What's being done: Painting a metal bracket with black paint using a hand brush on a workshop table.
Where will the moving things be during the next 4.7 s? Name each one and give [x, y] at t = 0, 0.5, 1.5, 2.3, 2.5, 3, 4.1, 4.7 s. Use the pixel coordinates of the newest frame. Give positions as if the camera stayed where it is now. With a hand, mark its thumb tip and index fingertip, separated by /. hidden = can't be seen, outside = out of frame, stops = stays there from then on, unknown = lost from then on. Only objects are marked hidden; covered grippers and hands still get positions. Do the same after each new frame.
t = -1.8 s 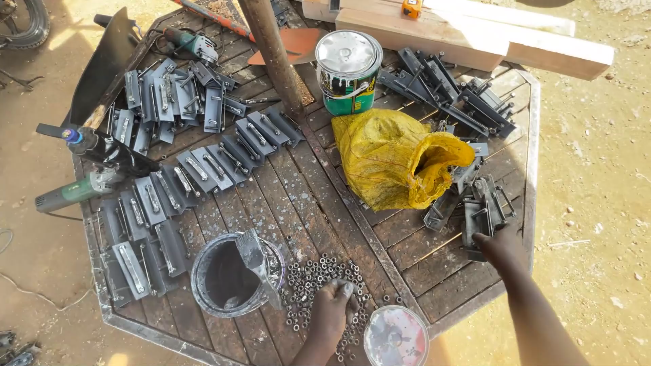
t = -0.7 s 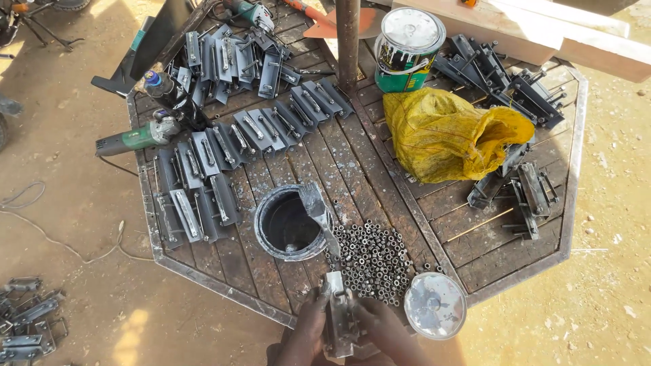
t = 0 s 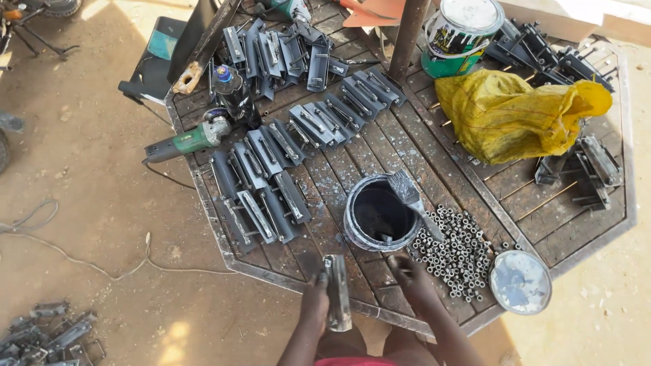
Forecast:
metal angle bracket: [338, 293] [349, 291] [340, 295] [307, 280] [312, 287] [313, 243] [320, 173] [332, 182]
paint brush: [415, 203] [415, 203] [415, 203] [415, 203] [415, 203] [411, 199] [371, 206] [426, 217]
left hand: [323, 275]/[329, 274] [338, 280]/[343, 280] [322, 271]/[337, 277] [301, 285]/[302, 276] [303, 295]/[304, 272] [289, 262]/[293, 255] [300, 191]/[290, 184] [311, 194]/[301, 188]
right hand: [390, 265]/[392, 260] [351, 291]/[363, 293] [341, 276]/[339, 269] [315, 286]/[311, 281] [324, 286]/[321, 283] [416, 220]/[428, 215] [362, 208]/[365, 200] [430, 214]/[427, 218]

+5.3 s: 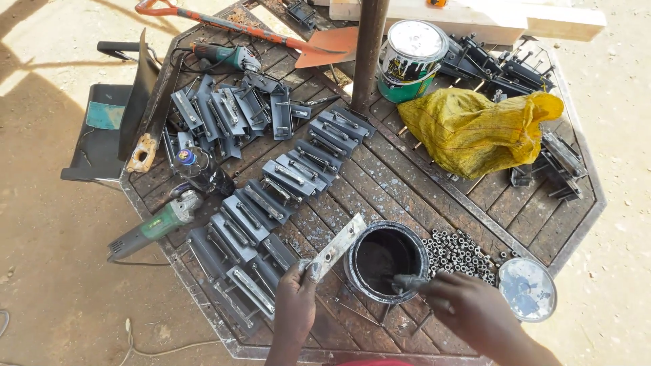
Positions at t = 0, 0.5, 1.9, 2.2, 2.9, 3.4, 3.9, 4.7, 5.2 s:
metal angle bracket: [336, 249] [363, 254] [367, 258] [368, 263] [361, 251] [378, 255] [384, 258] [390, 262] [374, 242]
paint brush: [419, 286] [444, 260] [404, 276] [440, 246] [418, 285] [453, 237] [442, 261] [479, 231] [446, 259]
left hand: [314, 268]/[297, 260] [337, 272]/[327, 263] [339, 270]/[346, 278] [339, 274]/[333, 265] [337, 272]/[338, 263] [349, 279]/[354, 276] [353, 278]/[360, 281] [358, 294]/[362, 290] [356, 279]/[360, 269]
right hand: [427, 302]/[416, 295] [481, 263]/[465, 264] [404, 285]/[399, 281] [452, 251]/[444, 247] [426, 302]/[412, 284] [467, 249]/[458, 238] [456, 268]/[439, 260] [493, 242]/[480, 235] [454, 287]/[449, 258]

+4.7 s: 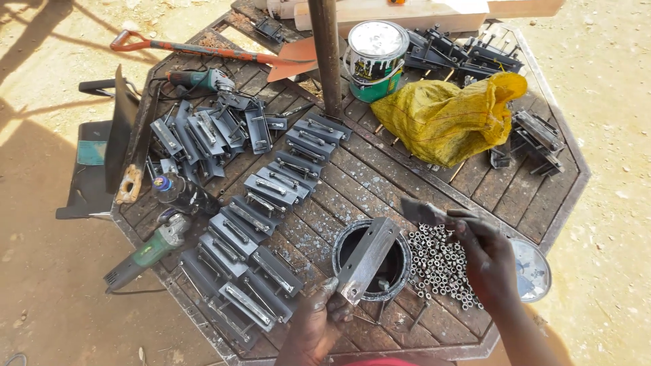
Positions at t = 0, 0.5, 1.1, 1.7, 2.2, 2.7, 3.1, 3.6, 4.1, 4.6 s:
metal angle bracket: [367, 259] [351, 241] [348, 228] [359, 241] [363, 246] [363, 256] [358, 254] [356, 240] [342, 235] [362, 250]
paint brush: [444, 218] [410, 249] [402, 293] [450, 254] [406, 240] [449, 213] [442, 226] [410, 230] [428, 260] [449, 209]
left hand: [339, 295]/[341, 290] [337, 280]/[341, 270] [333, 270]/[333, 256] [333, 268]/[327, 273] [331, 261]/[328, 280] [330, 265]/[322, 286] [322, 265]/[321, 284] [329, 270]/[331, 268] [316, 275]/[320, 269] [331, 284]/[333, 276]
right hand: [459, 226]/[448, 221] [422, 275]/[415, 248] [420, 319]/[408, 291] [483, 254]/[461, 246] [434, 234]/[417, 233] [480, 206]/[467, 215] [464, 220]/[451, 229] [417, 254]/[412, 228] [456, 268]/[446, 267] [473, 215]/[459, 203]

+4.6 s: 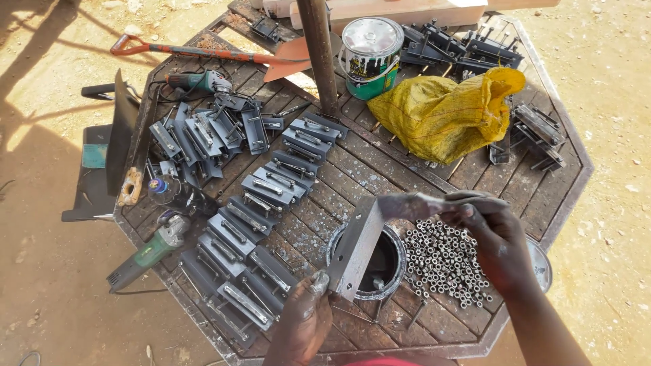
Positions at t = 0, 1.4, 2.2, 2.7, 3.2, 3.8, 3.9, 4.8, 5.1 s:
metal angle bracket: [356, 248] [345, 258] [347, 256] [380, 277] [388, 281] [364, 256] [361, 258] [371, 251] [372, 250]
paint brush: [439, 206] [460, 255] [467, 225] [393, 252] [388, 252] [394, 251] [390, 258] [434, 251] [412, 281]
left hand: [324, 283]/[328, 274] [315, 276]/[318, 273] [317, 285]/[323, 268] [353, 286]/[357, 290] [361, 279]/[365, 288] [341, 268]/[333, 252] [344, 262]/[331, 268] [341, 263]/[352, 286] [340, 259]/[349, 283]
right hand: [464, 213]/[450, 201] [458, 243]/[445, 242] [493, 213]/[477, 217] [386, 263]/[376, 253] [370, 265]/[372, 255] [395, 255]/[382, 242] [387, 251]/[378, 245] [447, 259]/[431, 251] [418, 304]/[405, 284]

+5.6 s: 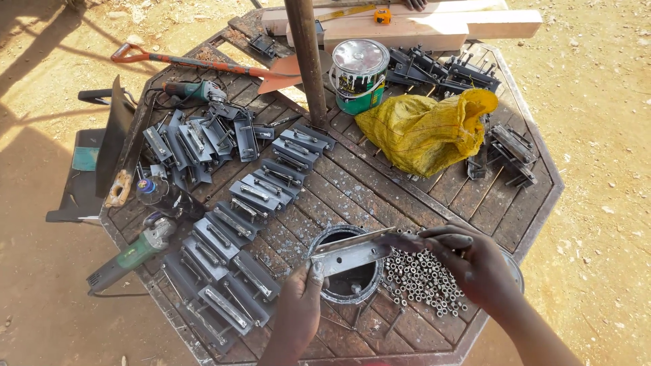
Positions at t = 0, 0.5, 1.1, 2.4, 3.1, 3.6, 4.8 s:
metal angle bracket: [352, 253] [302, 264] [286, 265] [336, 262] [341, 253] [334, 252] [327, 250]
paint brush: [422, 242] [379, 255] [344, 253] [352, 259] [346, 264] [396, 237] [410, 233]
left hand: [318, 268]/[327, 289] [283, 285]/[273, 274] [268, 292]/[271, 308] [314, 272]/[318, 289] [313, 271]/[317, 282] [308, 272]/[310, 284] [298, 271]/[300, 283]
right hand: [428, 247]/[419, 241] [380, 259]/[377, 255] [346, 260]/[343, 253] [362, 271]/[357, 257] [348, 283]/[344, 266] [404, 252]/[401, 237] [421, 251]/[413, 235]

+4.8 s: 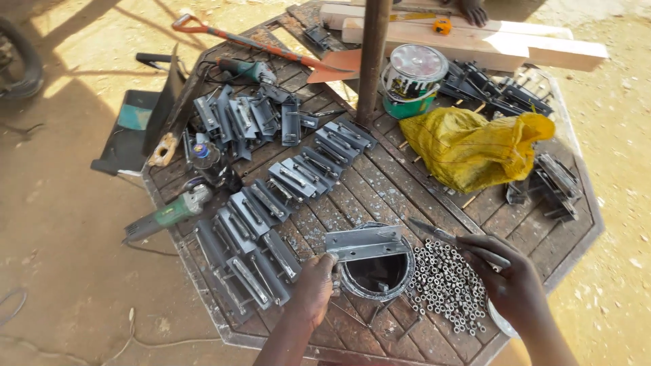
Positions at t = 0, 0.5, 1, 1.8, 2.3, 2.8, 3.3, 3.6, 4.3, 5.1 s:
metal angle bracket: [365, 244] [392, 259] [390, 250] [383, 248] [385, 245] [380, 247] [395, 253] [381, 248] [384, 238] [381, 232]
paint brush: [458, 242] [443, 243] [431, 258] [449, 241] [444, 246] [465, 247] [465, 220] [444, 227] [419, 240] [459, 205]
left hand: [333, 259]/[334, 270] [367, 276]/[377, 284] [362, 272]/[357, 263] [358, 268]/[365, 285] [361, 266]/[342, 260] [354, 267]/[364, 279] [373, 270]/[381, 286] [378, 262]/[383, 274] [363, 259]/[374, 274] [353, 254]/[364, 270]
right hand: [466, 261]/[459, 244] [461, 236]/[450, 236] [453, 270]/[432, 261] [468, 254]/[452, 237] [469, 261]/[450, 246] [481, 257]/[463, 247] [501, 232]/[483, 221] [467, 240]/[451, 222] [435, 254]/[420, 241] [470, 212]/[461, 202]

